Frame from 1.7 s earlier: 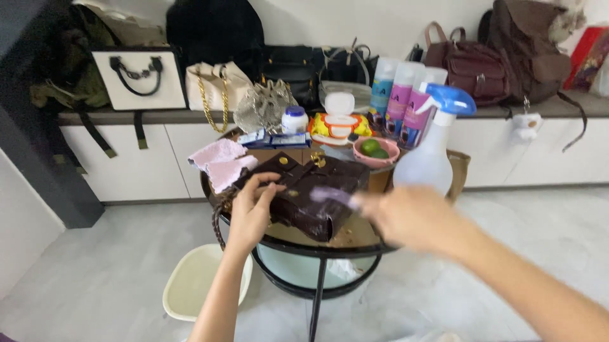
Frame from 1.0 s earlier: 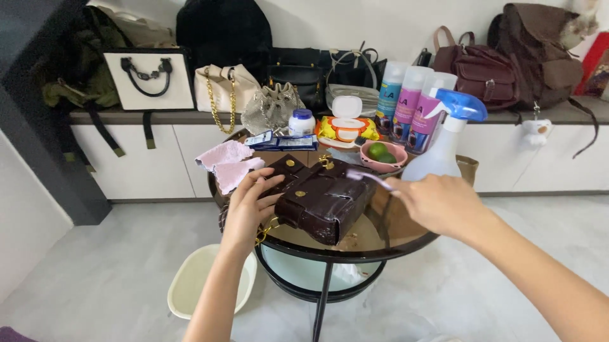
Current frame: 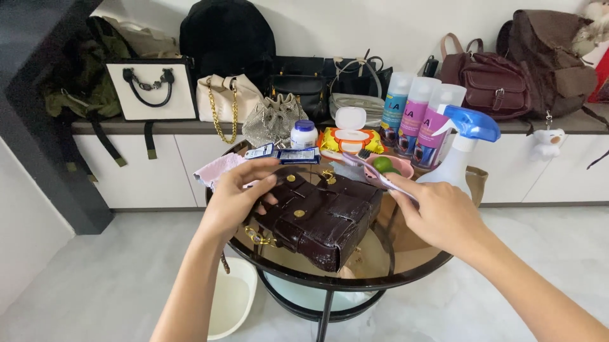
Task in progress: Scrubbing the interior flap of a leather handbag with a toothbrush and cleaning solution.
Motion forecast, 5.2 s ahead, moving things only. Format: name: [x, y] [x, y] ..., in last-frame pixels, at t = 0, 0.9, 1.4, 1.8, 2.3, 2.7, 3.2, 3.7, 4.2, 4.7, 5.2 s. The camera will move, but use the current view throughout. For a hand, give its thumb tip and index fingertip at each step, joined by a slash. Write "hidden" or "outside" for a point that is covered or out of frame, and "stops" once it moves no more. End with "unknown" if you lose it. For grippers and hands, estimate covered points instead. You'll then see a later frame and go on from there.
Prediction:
dark brown woven leather handbag: [317, 217] [322, 217] [322, 218] [322, 218] [314, 219] [315, 216] [313, 217] [327, 214] [334, 214] [328, 202] [324, 196]
purple toothbrush: [383, 179] [365, 202] [370, 211] [353, 207] [332, 227] [327, 226] [353, 193] [414, 178] [391, 195] [371, 170] [362, 170]
left hand: [274, 180]/[277, 161] [317, 208]/[301, 182] [316, 210]/[303, 183] [297, 208]/[287, 169] [294, 249]/[280, 248] [291, 241]/[291, 258] [283, 226]/[278, 248] [313, 198]/[313, 195] [328, 203]/[326, 202] [308, 193]/[316, 199] [308, 200]/[318, 204]
right hand: [399, 193]/[383, 176] [393, 223]/[366, 199] [402, 235]/[370, 223] [377, 228]/[351, 204] [368, 245]/[334, 225] [370, 236]/[334, 218] [388, 203]/[342, 193] [429, 195]/[416, 175] [390, 211]/[386, 196] [371, 175]/[363, 167] [365, 178]/[360, 168]

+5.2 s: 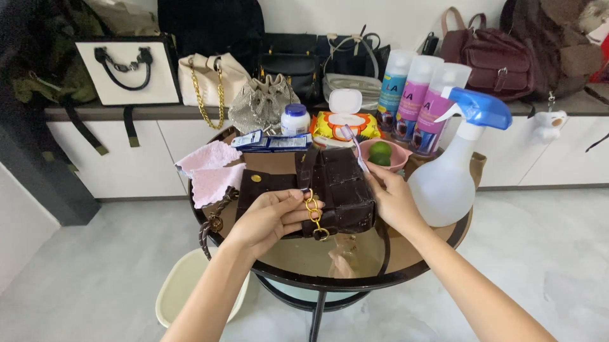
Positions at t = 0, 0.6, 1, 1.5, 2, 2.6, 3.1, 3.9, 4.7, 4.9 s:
purple toothbrush: [362, 161] [369, 162] [368, 177] [366, 216] [361, 237] [376, 231] [389, 222] [365, 235] [384, 234] [367, 244]
left hand: [302, 195]/[313, 199] [295, 197]/[307, 200] [293, 195]/[305, 197] [329, 201]/[328, 177] [335, 227]/[345, 206] [329, 226]/[341, 206] [324, 225]/[338, 209] stops
right hand: [365, 170]/[359, 159] [373, 175]/[368, 159] [376, 188]/[368, 174] [382, 230]/[364, 208] [389, 237]/[363, 235] [408, 230]/[383, 229] [428, 223]/[393, 218] [394, 236]/[367, 236] [413, 231]/[388, 229] [402, 236]/[370, 240]

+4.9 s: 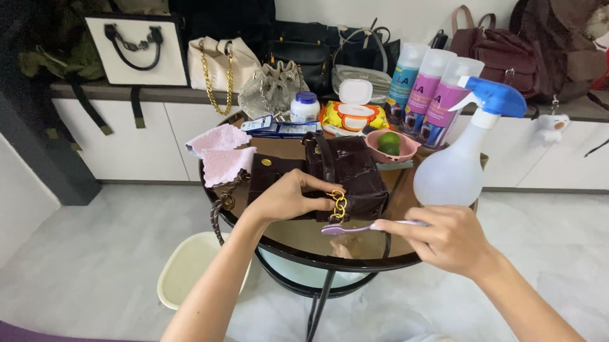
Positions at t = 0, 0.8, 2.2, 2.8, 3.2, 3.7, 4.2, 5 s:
purple toothbrush: [374, 226] [371, 224] [394, 223] [361, 208] [346, 182] [344, 196] [347, 191] [359, 210]
left hand: [336, 205]/[344, 191] [335, 206]/[342, 191] [292, 209]/[304, 211] [291, 198]/[297, 186] [303, 175]/[303, 153] [298, 177]/[301, 155] stops
right hand: [408, 220]/[378, 221] [398, 226]/[377, 226] [428, 221]/[401, 219] [385, 209]/[366, 207] [372, 182]/[351, 182] [367, 194]/[344, 198] [375, 191]/[348, 190] [390, 207]/[360, 210]

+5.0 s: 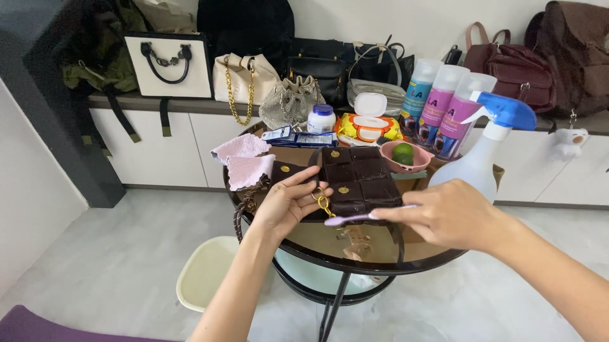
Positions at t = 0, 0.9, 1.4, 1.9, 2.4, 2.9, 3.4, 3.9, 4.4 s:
purple toothbrush: [373, 216] [375, 202] [392, 169] [381, 140] [389, 141] [365, 140] [352, 146] [373, 137] [374, 137]
left hand: [315, 184]/[318, 168] [344, 173]/[345, 152] [311, 144]/[295, 146] [311, 148]/[306, 152] [350, 153]/[346, 165] [342, 190]/[337, 193] [332, 204]/[339, 203] [329, 203]/[342, 197] [308, 158]/[314, 153]
right hand: [403, 214]/[374, 216] [390, 205]/[369, 201] [413, 175]/[396, 165] [394, 155]/[381, 139] [405, 151]/[391, 140] [379, 140]/[366, 139] [366, 143]/[349, 146] [392, 134]/[375, 133] [384, 143]/[378, 147]

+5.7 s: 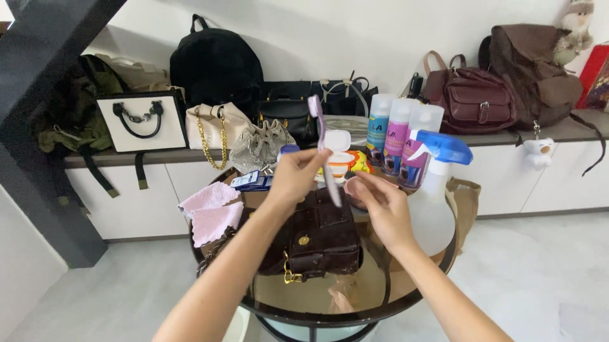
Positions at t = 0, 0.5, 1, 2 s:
purple toothbrush: [324, 155] [335, 157] [332, 164] [325, 179]
left hand: [332, 150]/[328, 151] [338, 164]/[329, 161] [343, 181]/[337, 168] [256, 193]/[248, 200]
right hand: [355, 183]/[356, 170] [379, 178]/[371, 163] [380, 176]/[371, 163] [338, 197]/[346, 184]

